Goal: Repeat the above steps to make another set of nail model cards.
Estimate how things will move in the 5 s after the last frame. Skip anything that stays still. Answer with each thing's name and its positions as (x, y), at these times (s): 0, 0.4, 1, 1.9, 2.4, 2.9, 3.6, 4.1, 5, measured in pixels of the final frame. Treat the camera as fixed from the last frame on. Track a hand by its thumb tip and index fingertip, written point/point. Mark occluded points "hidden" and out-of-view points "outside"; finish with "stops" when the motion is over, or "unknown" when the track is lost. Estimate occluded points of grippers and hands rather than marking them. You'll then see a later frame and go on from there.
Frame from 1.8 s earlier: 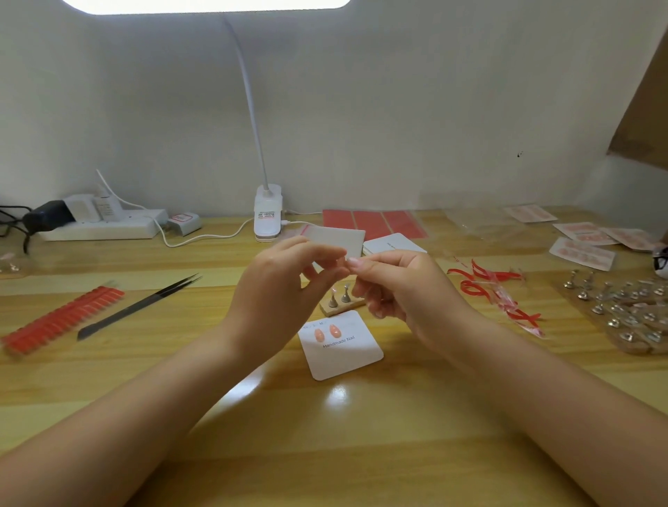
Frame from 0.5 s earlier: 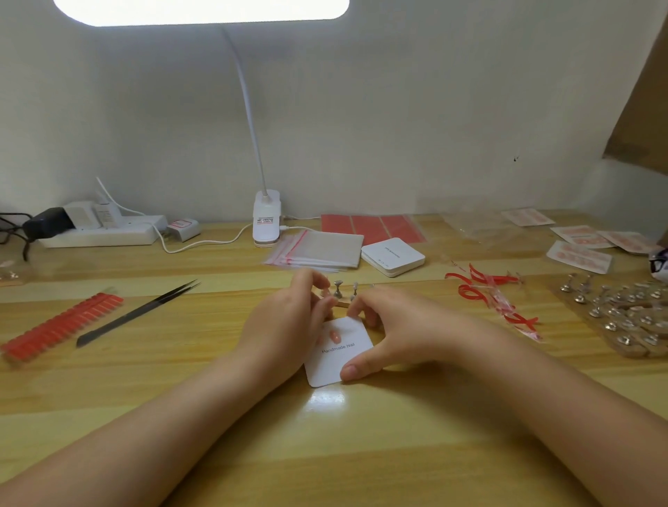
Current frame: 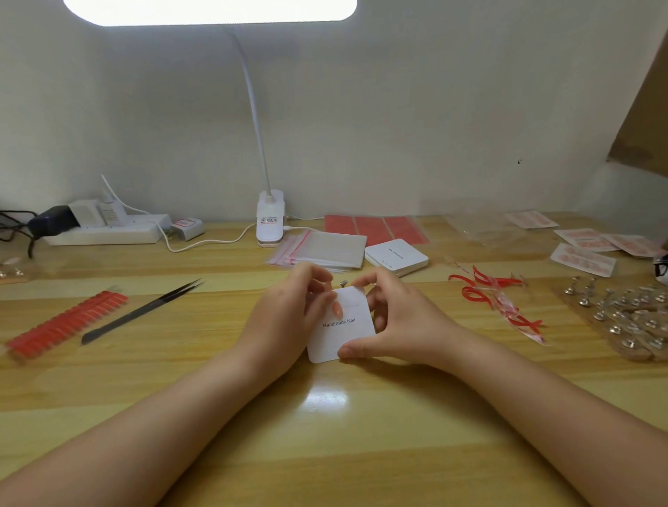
white nail display card: (340, 325) (336, 273) (335, 248) (330, 251) (346, 262) (354, 279) (339, 319) (331, 352) (331, 352)
pink press-on nail: hidden (311, 236) (331, 221) (342, 234) (361, 246) (366, 260) (353, 302) (343, 337) (343, 337)
pink press-on nail: hidden hidden hidden hidden hidden hidden hidden (329, 283) (350, 293)
silver nail holder peg: (331, 298) (331, 298) (331, 298) (331, 298) (331, 298) (331, 298) (331, 298) (331, 298) (350, 304)
left hand: (330, 292)/(330, 281) (311, 239)/(311, 227) (327, 228)/(325, 205) (335, 238)/(339, 221) (324, 236)/(340, 257) (336, 251)/(342, 277) (328, 295)/(327, 284) (335, 307)/(320, 301) (324, 310)/(338, 277)
right hand: (338, 356)/(350, 288) (353, 280)/(350, 259) (351, 248)/(352, 242) (342, 247)/(338, 234) (359, 250)/(351, 248) (359, 258)/(356, 260) (350, 295)/(360, 316) (347, 300)/(365, 314) (349, 297)/(349, 310)

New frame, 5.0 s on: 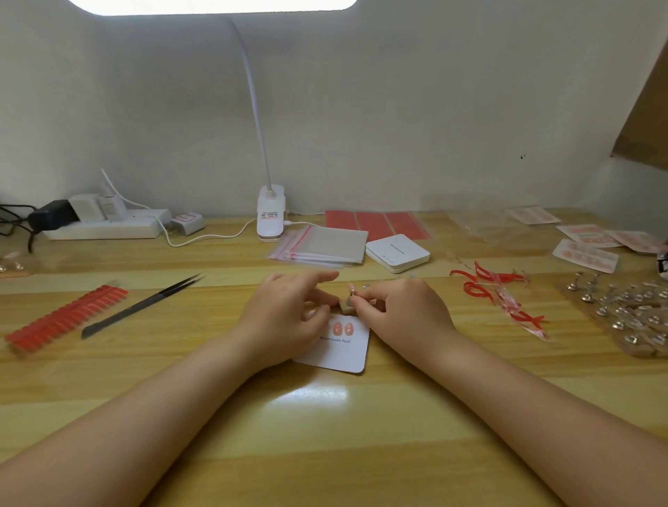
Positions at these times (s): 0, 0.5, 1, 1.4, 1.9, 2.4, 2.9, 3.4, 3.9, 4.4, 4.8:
pink press-on nail: (351, 287) (351, 283) (345, 286) (345, 286) (343, 288) (345, 279) stops
silver nail holder peg: (351, 298) (353, 293) (350, 293) (349, 293) (348, 295) (351, 286) stops
left hand: (325, 304)/(339, 272) (349, 292)/(348, 276) (346, 290)/(342, 288) (344, 291)/(340, 288) (351, 293)/(338, 289) (347, 271)/(344, 272) (343, 272)/(341, 287) (331, 267)/(336, 283) (331, 264)/(342, 283) (332, 261)/(343, 280) (340, 266)/(336, 276)
right hand: (350, 292)/(350, 305) (353, 291)/(349, 293) (353, 298)/(350, 293) (355, 296)/(348, 291) (350, 298)/(344, 295) (359, 288)/(357, 293) (357, 285)/(361, 294) (356, 283)/(358, 290) (357, 284)/(360, 291) (360, 285)/(366, 290) (340, 280)/(339, 287)

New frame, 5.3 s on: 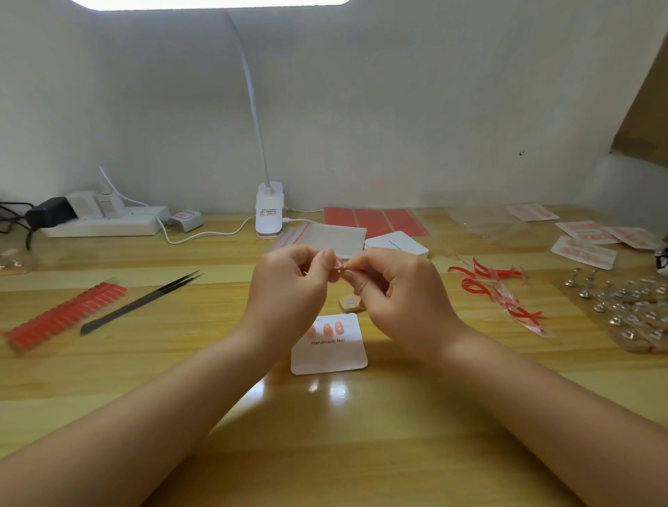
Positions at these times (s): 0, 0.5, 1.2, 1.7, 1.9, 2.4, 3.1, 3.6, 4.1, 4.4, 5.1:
black tweezers: (141, 302) (141, 302) (141, 302) (141, 302) (141, 302) (141, 302) (141, 302) (144, 298) (225, 208) (264, 201) (300, 235)
pink press-on nail: (336, 266) (304, 245) (318, 254) (324, 258) (328, 262) (341, 264) (351, 252) (352, 242) (356, 235) (357, 234) (365, 223)
silver nail holder peg: (342, 270) (349, 270) (351, 294) (351, 291) (351, 297) stops
sheet of red adhesive strips: (65, 315) (65, 315) (65, 315) (65, 315) (65, 315) (65, 315) (65, 315) (65, 315) (81, 310) (94, 311) (94, 311)
left hand: (329, 247)/(342, 265) (296, 238)/(311, 250) (317, 247)/(322, 259) (326, 255)/(327, 264) (330, 258)/(331, 265) (349, 280)/(335, 273) (322, 248)/(284, 228) (162, 286)/(171, 288) (220, 206)/(226, 208) (264, 199)/(278, 197) (319, 225)/(324, 227)
right hand: (347, 271)/(341, 273) (351, 275)/(347, 275) (343, 286)/(345, 299) (341, 282)/(351, 302) (333, 290)/(350, 299) (341, 259)/(332, 260) (360, 253)/(349, 252) (362, 251)/(355, 236) (365, 246)/(354, 228) (366, 248)/(356, 225) (366, 239)/(367, 218)

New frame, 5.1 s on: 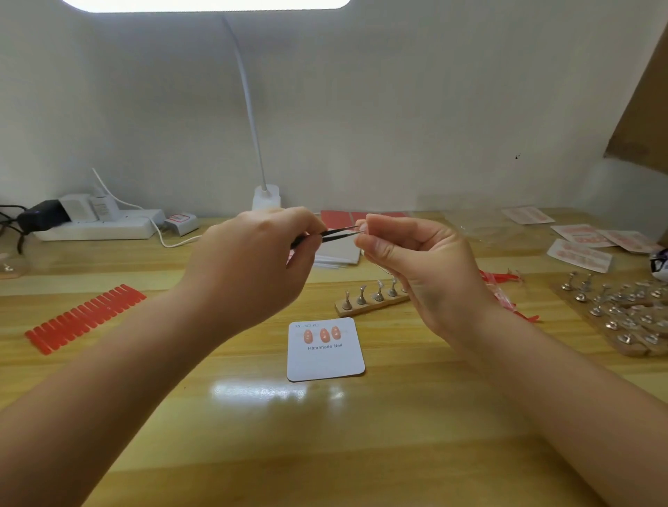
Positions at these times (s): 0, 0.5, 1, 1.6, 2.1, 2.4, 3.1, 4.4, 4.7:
black tweezers: (296, 240) (282, 244) (281, 244) (283, 248) (285, 247) (294, 242) (293, 247) (299, 242) (300, 240)
left hand: (315, 229)/(321, 231) (309, 231)/(308, 241) (290, 247)/(306, 244) (312, 230)/(319, 240) (310, 229)/(314, 241) (310, 230)/(319, 234) (312, 234)/(326, 235) (320, 236)/(326, 225) (319, 236)/(323, 221)

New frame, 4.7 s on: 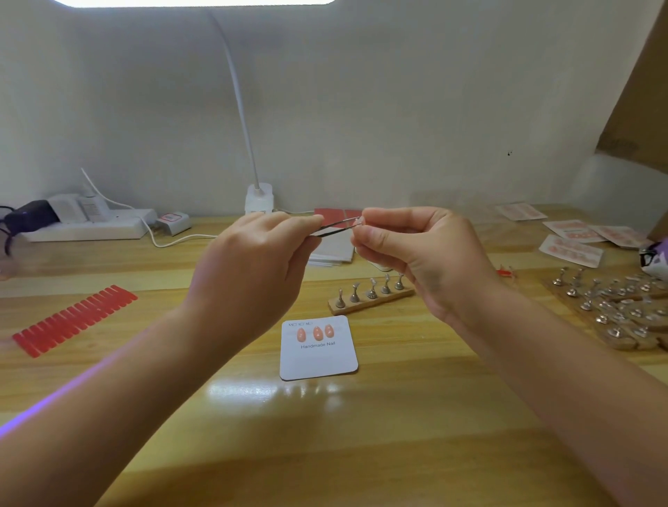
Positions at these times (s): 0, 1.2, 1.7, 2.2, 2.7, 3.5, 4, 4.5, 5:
black tweezers: (287, 238) (275, 250) (281, 244) (286, 242) (289, 242) (280, 251) (280, 258) (283, 264) (283, 265)
pink press-on nail: (358, 223) (355, 231) (361, 226) (364, 225) (360, 224) (390, 236) hidden hidden hidden
left hand: (310, 234)/(314, 219) (286, 251)/(307, 242) (292, 228)/(304, 227) (304, 235)/(315, 232) (311, 238)/(319, 230) (306, 247)/(311, 242) (310, 250)/(313, 247) (312, 255)/(314, 254) (311, 259)/(316, 256)
right hand: (355, 237)/(360, 219) (355, 240)/(356, 228) (364, 236)/(362, 227) (370, 235)/(366, 222) (363, 233)/(361, 220) (383, 244)/(384, 248) (445, 239)/(451, 262) (456, 264)/(476, 271) (462, 261)/(459, 261)

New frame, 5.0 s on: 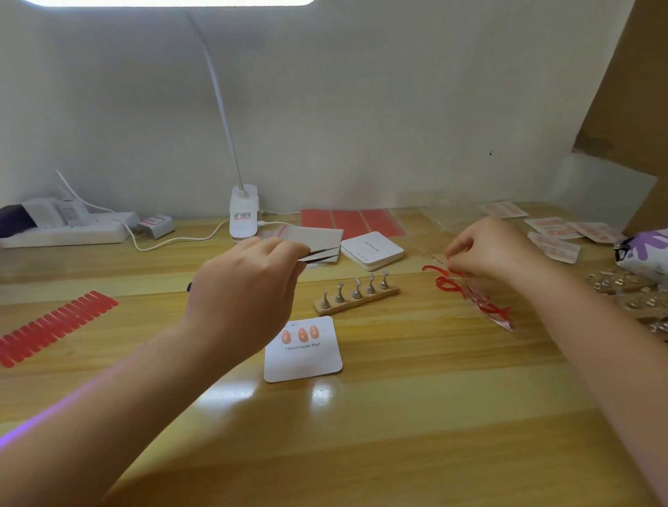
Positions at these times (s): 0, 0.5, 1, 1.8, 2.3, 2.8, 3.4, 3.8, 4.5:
black tweezers: (266, 268) (281, 264) (300, 270) (272, 251) (268, 248) (279, 244) (281, 251) stops
pink press-on nail: hidden hidden hidden (315, 251) (328, 232) (337, 217) (336, 219) stops
left hand: (295, 261)/(300, 257) (301, 251)/(305, 243) (345, 267)/(334, 274) (309, 246)/(310, 247) (299, 222)/(308, 233) (300, 232)/(304, 230) (299, 235)/(308, 238) stops
right hand: (446, 260)/(443, 259) (396, 235)/(422, 244) (326, 230)/(344, 272) (315, 259)/(307, 255) (329, 237)/(325, 236) (338, 227)/(338, 216) (340, 222)/(333, 220) (336, 224)/(332, 225) (332, 231)/(327, 224)

